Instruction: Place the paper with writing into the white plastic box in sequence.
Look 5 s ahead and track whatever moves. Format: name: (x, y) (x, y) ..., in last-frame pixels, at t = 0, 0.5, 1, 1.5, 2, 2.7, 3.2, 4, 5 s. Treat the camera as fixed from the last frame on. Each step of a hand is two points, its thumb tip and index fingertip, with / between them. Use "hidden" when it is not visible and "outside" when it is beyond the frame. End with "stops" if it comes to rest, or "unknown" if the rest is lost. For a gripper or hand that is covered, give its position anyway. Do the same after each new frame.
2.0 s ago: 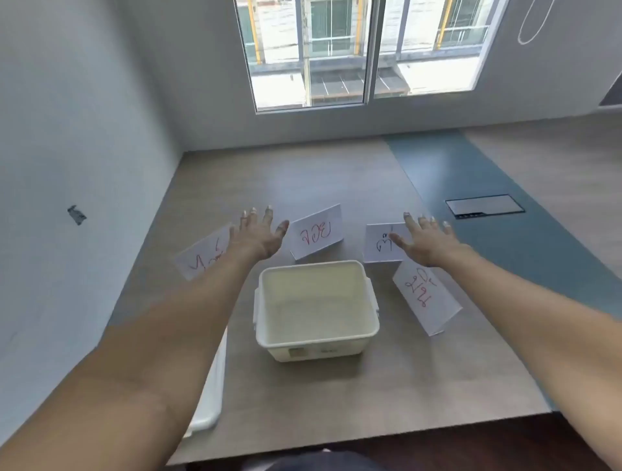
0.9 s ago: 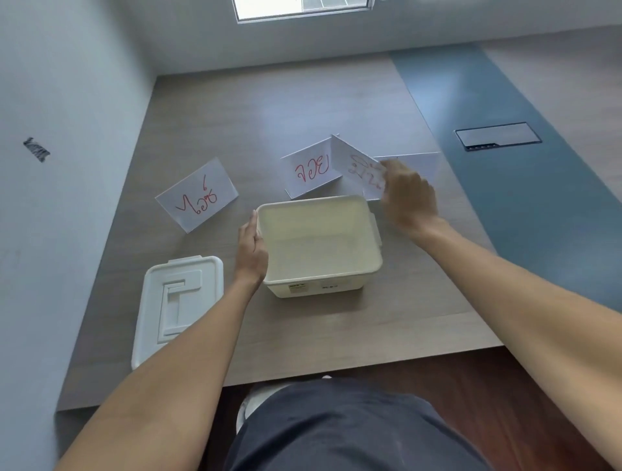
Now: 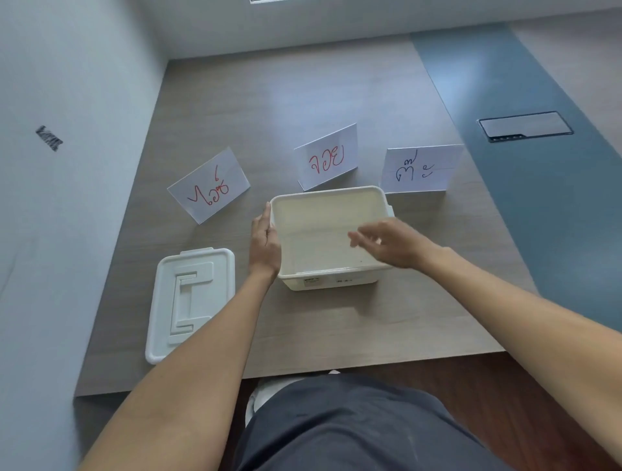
folded paper card with black writing ต๊ะ: (420, 169) (420, 169) (416, 172) (387, 131) (336, 224) (341, 267) (341, 267) (341, 267) hidden
folded paper card with red writing จอย: (327, 157) (327, 157) (327, 157) (327, 157) (327, 157) (327, 157) (325, 159) (308, 140) (318, 265)
right hand: (352, 234)/(354, 248) (420, 168)/(419, 146) (437, 162)/(427, 160) (395, 109)/(388, 109) (338, 202)/(328, 207) (335, 162)/(328, 164) (334, 147)/(323, 127) (319, 129)/(305, 119) (325, 258)/(321, 260)

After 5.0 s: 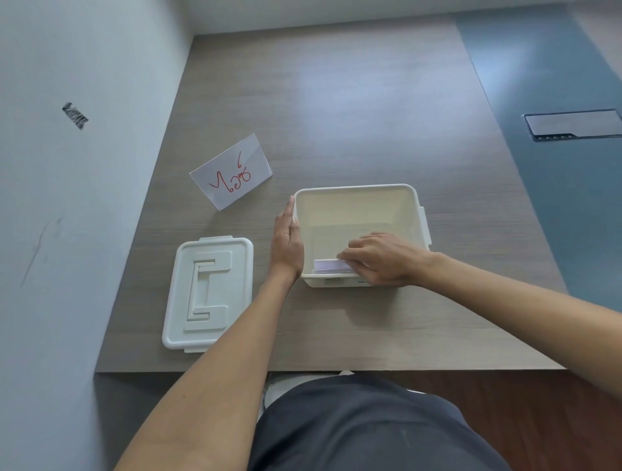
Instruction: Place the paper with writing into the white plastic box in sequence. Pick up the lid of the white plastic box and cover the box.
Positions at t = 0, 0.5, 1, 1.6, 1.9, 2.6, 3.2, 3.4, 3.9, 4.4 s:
folded paper card with red writing จอย: (340, 265) (364, 267) (364, 267) (364, 267) (364, 267) (364, 267) (364, 267) (364, 267) hidden hidden
folded paper card with red writing ไอซ์: (231, 173) (231, 173) (231, 173) (231, 173) (236, 172) (274, 152) (345, 192) (352, 236) (368, 264) (365, 263)
left hand: (293, 221)/(293, 199) (292, 222)/(293, 199) (292, 213)/(296, 202) (210, 170)/(204, 153) (208, 175)/(207, 166) (234, 150)/(243, 145) (298, 183)/(307, 173) (309, 226)/(320, 218) (336, 260)/(342, 262) (293, 221)/(286, 190)
right hand: (350, 259)/(344, 260) (397, 188)/(392, 172) (411, 199)/(401, 181) (409, 198)/(398, 178) (410, 199)/(398, 178) (410, 197)/(400, 174) (411, 196)/(401, 175) (411, 193)/(401, 175) (410, 195)/(401, 175) (372, 186)/(376, 161)

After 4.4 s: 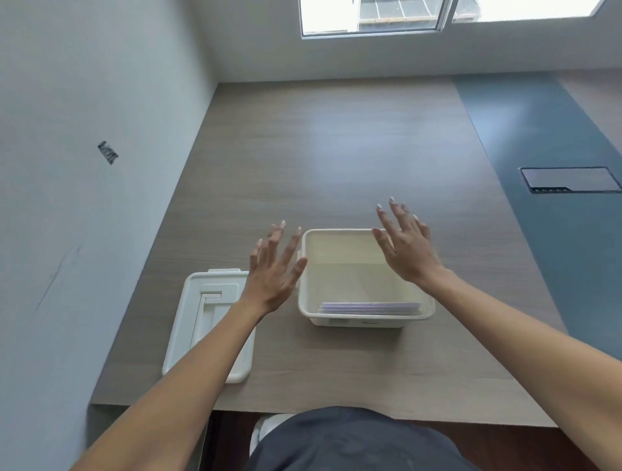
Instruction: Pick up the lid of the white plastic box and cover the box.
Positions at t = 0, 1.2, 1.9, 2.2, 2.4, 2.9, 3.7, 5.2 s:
white plastic lid with handle: (208, 320) (207, 328) (214, 319) (208, 289) (211, 259) (308, 227) (366, 268) (367, 270)
left hand: (301, 260)/(296, 230) (177, 367)/(159, 362) (178, 363)/(178, 368) (168, 327)/(168, 331) (162, 294)/(163, 295) (240, 235)/(241, 237) (298, 261)/(297, 262) (314, 263)/(306, 265)
right hand: (378, 231)/(382, 208) (221, 292)/(223, 267) (257, 270)/(255, 280) (261, 247)/(262, 251) (276, 219)/(274, 228) (376, 210)/(377, 216) (430, 257)/(435, 268) (406, 260)/(414, 264)

